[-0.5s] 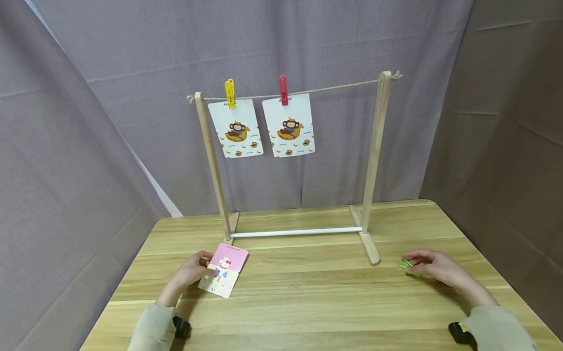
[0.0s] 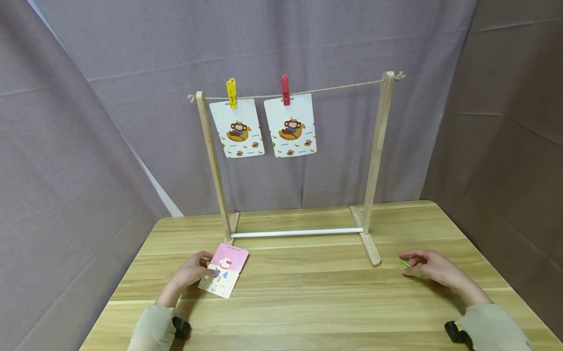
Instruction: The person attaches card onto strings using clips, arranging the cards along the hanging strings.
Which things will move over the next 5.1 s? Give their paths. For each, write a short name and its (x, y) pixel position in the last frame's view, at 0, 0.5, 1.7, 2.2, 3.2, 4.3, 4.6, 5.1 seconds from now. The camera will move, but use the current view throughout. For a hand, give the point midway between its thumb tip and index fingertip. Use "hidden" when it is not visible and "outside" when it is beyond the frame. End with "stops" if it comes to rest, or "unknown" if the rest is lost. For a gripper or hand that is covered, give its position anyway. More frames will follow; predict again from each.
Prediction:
pink and yellow cartoon card: (223, 271) (223, 270) (224, 270) (224, 270) (220, 269) (212, 259) (207, 252) (200, 240)
green clothespin: (410, 267) (408, 267) (410, 264) (413, 250) (415, 236) (415, 236) (416, 234) (415, 232)
left hand: (226, 265) (226, 265) (226, 265) (226, 265) (223, 264) (213, 251) (209, 246) (203, 238)
right hand: (409, 261) (407, 264) (411, 256) (417, 241) (421, 229) (424, 230) stops

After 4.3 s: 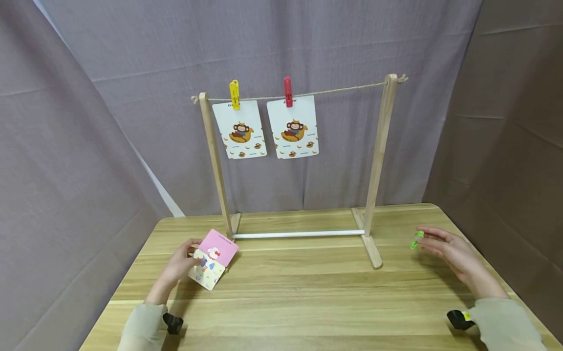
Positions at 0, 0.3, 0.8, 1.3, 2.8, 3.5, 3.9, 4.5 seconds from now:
pink and yellow cartoon card: (213, 259) (208, 253) (202, 240) (194, 229) (174, 189) (177, 179) (190, 174) (212, 163)
left hand: (214, 252) (211, 246) (204, 238) (197, 226) (174, 188) (180, 178) (191, 172) (213, 163)

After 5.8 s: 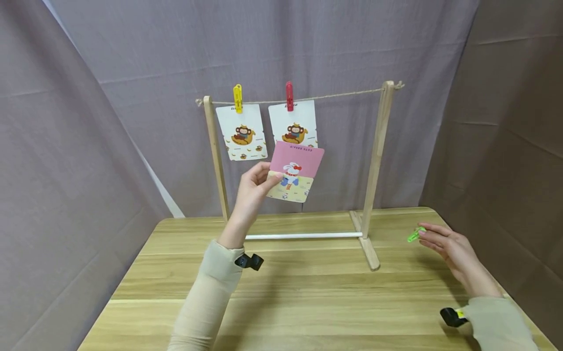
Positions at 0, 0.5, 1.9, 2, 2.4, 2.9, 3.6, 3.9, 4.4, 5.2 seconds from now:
pink and yellow cartoon card: (293, 173) (319, 177) (351, 128) (351, 127) (350, 129) (358, 132) (355, 131) (352, 131) stops
green clothespin: (416, 235) (414, 234) (424, 232) (425, 232) (424, 232) (424, 231) (439, 217) (441, 201) (441, 161) (444, 101)
left hand: (291, 172) (316, 177) (348, 133) (347, 133) (347, 132) (352, 132) (350, 132) (348, 132) stops
right hand: (428, 228) (426, 229) (436, 226) (436, 227) (435, 225) (437, 225) (451, 210) (454, 195) (455, 155) (463, 92)

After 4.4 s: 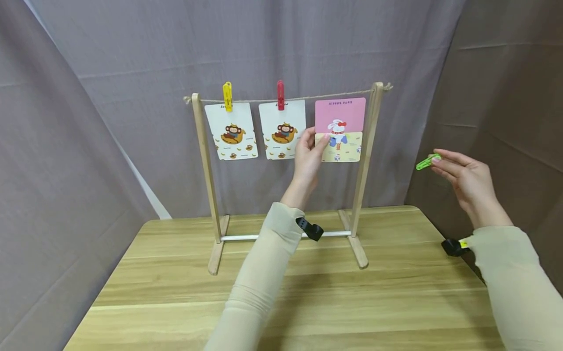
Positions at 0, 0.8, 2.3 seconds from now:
green clothespin: (428, 162) (430, 103) hidden
right hand: (441, 155) (449, 95) unknown

